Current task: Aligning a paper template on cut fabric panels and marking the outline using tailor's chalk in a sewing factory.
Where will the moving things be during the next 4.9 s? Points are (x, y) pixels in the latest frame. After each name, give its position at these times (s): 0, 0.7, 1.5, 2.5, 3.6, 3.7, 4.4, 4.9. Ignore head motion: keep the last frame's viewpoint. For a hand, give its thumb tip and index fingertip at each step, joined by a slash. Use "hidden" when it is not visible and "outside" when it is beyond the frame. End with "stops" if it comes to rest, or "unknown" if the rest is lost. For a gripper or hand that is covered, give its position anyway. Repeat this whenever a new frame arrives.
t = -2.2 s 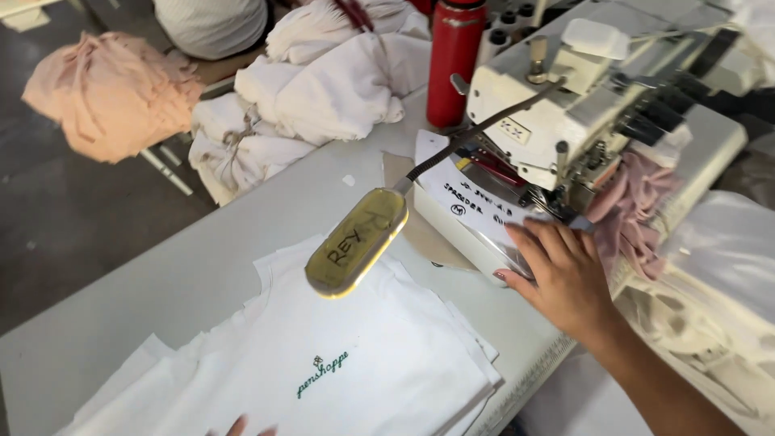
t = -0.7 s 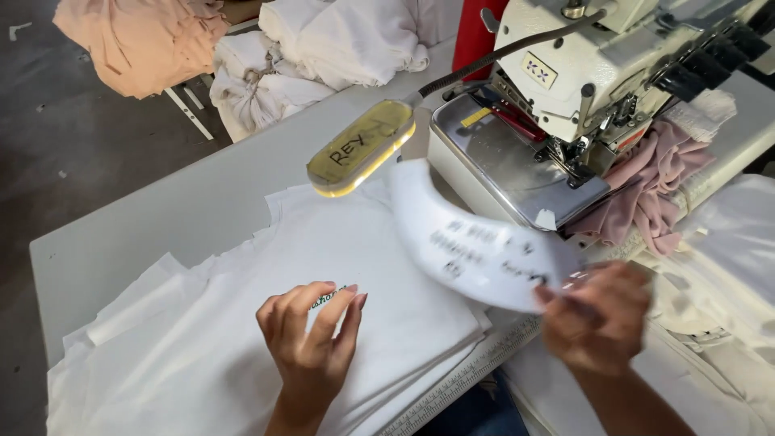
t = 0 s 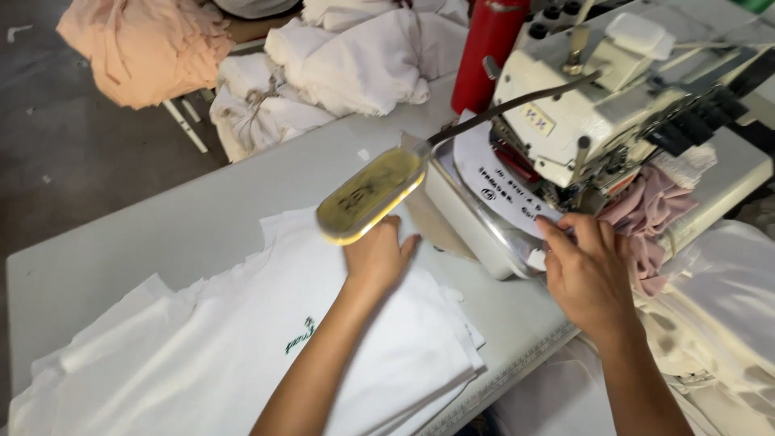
cardboard-backed curved template marked L: (429, 222) (431, 222) (282, 233) (342, 289) (357, 291) (358, 286) stops
left hand: (416, 238)/(392, 242) (421, 201)/(392, 183) (267, 266)/(264, 235) (309, 301)/(291, 271) (353, 288)/(343, 240) (359, 281)/(346, 232) (312, 250)/(330, 234) (355, 261)/(344, 235)
right hand: (553, 255)/(539, 221) (553, 284)/(551, 262) (498, 343)/(491, 320) (404, 342)/(408, 301) (404, 343)/(407, 328) (413, 344)/(417, 328) (435, 340)/(436, 324) (434, 335)/(432, 322)

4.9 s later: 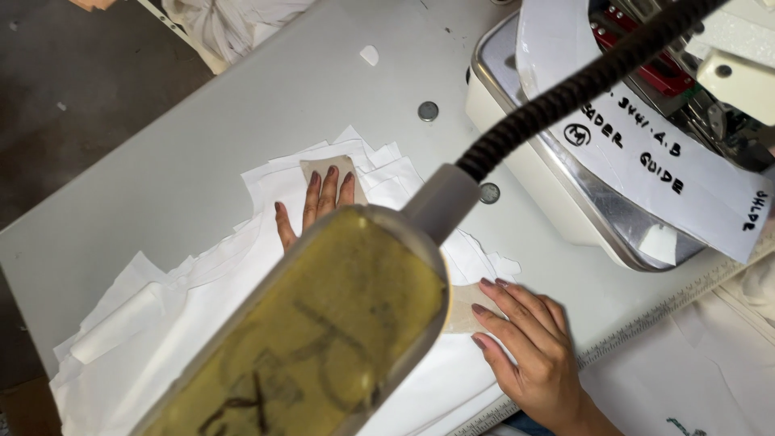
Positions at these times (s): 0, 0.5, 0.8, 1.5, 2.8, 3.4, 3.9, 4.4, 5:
cardboard-backed curved template marked L: (369, 264) (378, 266) (379, 268) (391, 271) (391, 268) (377, 275) (377, 272) (375, 261) (379, 260)
small white tailor's chalk: (369, 55) (369, 55) (369, 55) (369, 55) (369, 55) (371, 101) (391, 133) (454, 320) (489, 319)
left hand: (371, 217)/(355, 179) (384, 247)/(344, 181) (391, 248)/(346, 177) (404, 276)/(363, 199) (441, 315)/(359, 204) (432, 324)/(349, 207) (421, 322)/(350, 210) (429, 322)/(354, 208) (434, 319)/(354, 205)
right hand: (479, 330)/(476, 312) (484, 333)/(479, 314) (485, 333)/(479, 317) (482, 333)/(474, 318) (383, 142)/(372, 151) (380, 102)/(377, 99) (406, 152)/(405, 131) (467, 328)/(450, 319) (514, 337)/(494, 330)

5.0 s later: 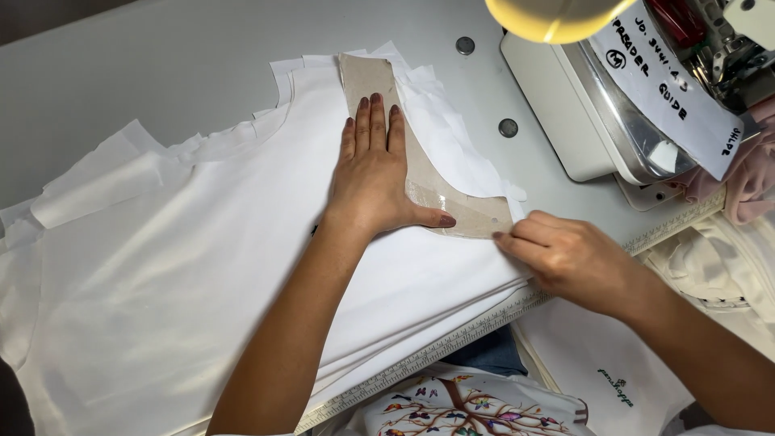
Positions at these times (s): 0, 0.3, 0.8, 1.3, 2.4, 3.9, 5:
cardboard-backed curved template marked L: (409, 170) (412, 176) (417, 173) (415, 170) (407, 161) (469, 81) (175, 282)
small white tailor's chalk: (498, 241) (517, 192) (346, 114) (345, 46) (415, 219) hidden (242, 289)
left hand: (452, 231)/(394, 113) (457, 229)/(395, 109) (450, 226)/(400, 132) (452, 227)/(395, 122) (389, 161)/(391, 123) (162, 223)/(137, 188) (263, 384)/(193, 340)
right hand: (521, 253)/(505, 246) (525, 182)/(511, 181) (352, 112)/(342, 106) (351, 41)/(345, 32) (423, 219)/(412, 221) (532, 144)/(536, 146) (227, 293)/(252, 310)

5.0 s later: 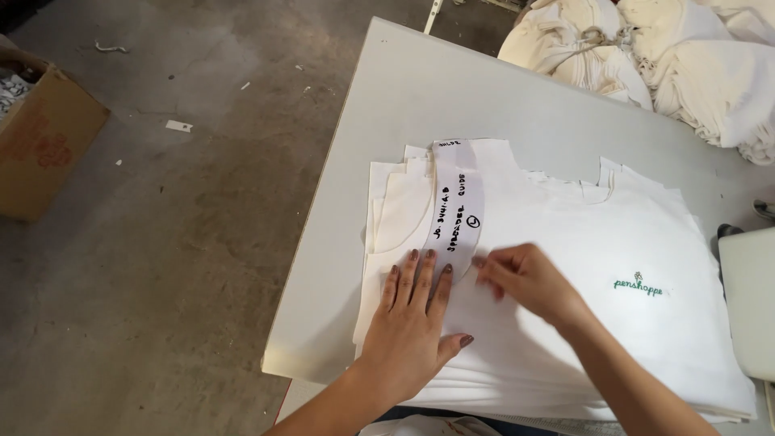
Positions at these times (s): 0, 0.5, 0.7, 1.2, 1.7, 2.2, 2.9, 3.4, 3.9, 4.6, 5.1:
cardboard-backed curved template marked L: (455, 224) (447, 221) (435, 220) (440, 221) (443, 220) (453, 213) (450, 208) (442, 204) (443, 206) (445, 213) (439, 215)
small white tailor's chalk: (477, 260) hidden hidden hidden hidden hidden (495, 164) (480, 186) (477, 136) (476, 219) (425, 278)
left hand: (472, 336)/(448, 269) (435, 300)/(442, 264) (455, 317)/(438, 264) (464, 336)/(438, 276) (471, 336)/(441, 275) (446, 271)/(455, 247) (452, 249)/(471, 191) (453, 246)/(473, 187) (449, 255)/(469, 188) (456, 250)/(476, 186) (458, 250)/(476, 187)
right hand: (476, 256)/(476, 279) (478, 185)/(487, 168) (471, 188)/(473, 177) (472, 189)/(470, 179) (468, 188)/(467, 173) (477, 191)/(465, 174) (501, 175)/(493, 167) (489, 189)/(485, 188) (488, 130)/(481, 134) (493, 224)/(479, 226) (442, 278)/(434, 283)

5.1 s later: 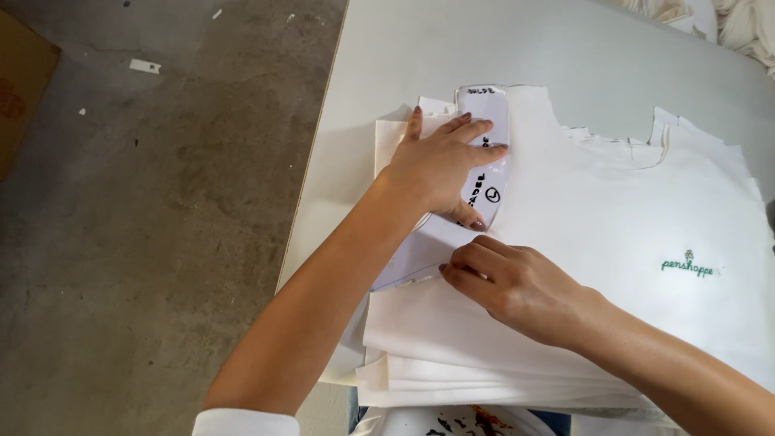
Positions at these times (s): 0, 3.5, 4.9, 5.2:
cardboard-backed curved template marked L: (463, 200) (590, 219) (736, 235) (701, 273)
white shirt panel with green logo: (581, 248) outside outside outside
white shirt panel with green logo: hidden (685, 285) (570, 252) (509, 247)
left hand: (479, 233)/(503, 153) (666, 343)/(659, 280) (517, 311)/(516, 260) (469, 296)/(451, 228)
right hand: (462, 273)/(453, 279) outside (761, 341)/(772, 291) (729, 372)/(725, 319)

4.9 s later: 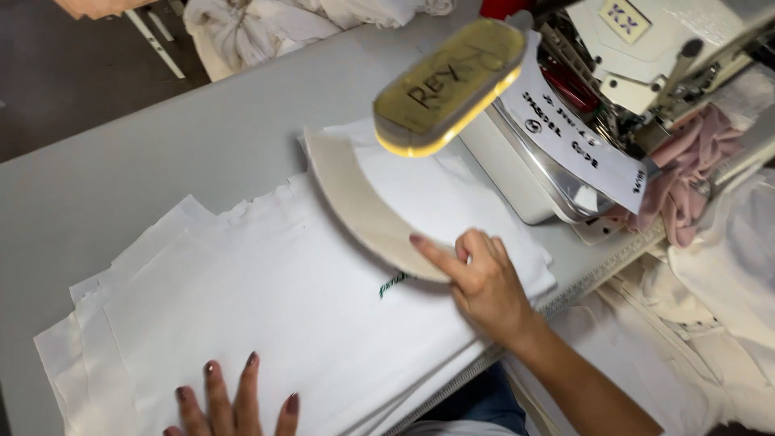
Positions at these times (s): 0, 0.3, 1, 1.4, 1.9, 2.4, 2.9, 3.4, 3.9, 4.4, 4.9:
cardboard-backed curved template marked L: (366, 218) (392, 250) (405, 273) (400, 268) (405, 267) (404, 264) (412, 268) (413, 263) stops
small white tailor's chalk: hidden hidden hidden hidden hidden hidden hidden (552, 309) (485, 325) (459, 329) (546, 310)
white shirt panel with green logo: (303, 309) (274, 334) (265, 337) stops
left hand: (291, 398)/(249, 363) (256, 412)/(196, 373) (432, 288)/(391, 216) (432, 280)/(387, 210) (430, 279)/(391, 201) (429, 281)/(391, 199) (457, 295)/(404, 222) (468, 312)/(403, 222) (477, 311)/(404, 222) stops
right hand: (466, 269)/(416, 242) (485, 300)/(435, 270) (484, 347)/(505, 299) (494, 336)/(507, 296) (489, 330)/(503, 297) (490, 329)/(503, 298) (491, 327)/(502, 298) (551, 319)/(527, 303) (488, 329)/(484, 321) (477, 337)/(464, 328) (564, 321)/(552, 313)

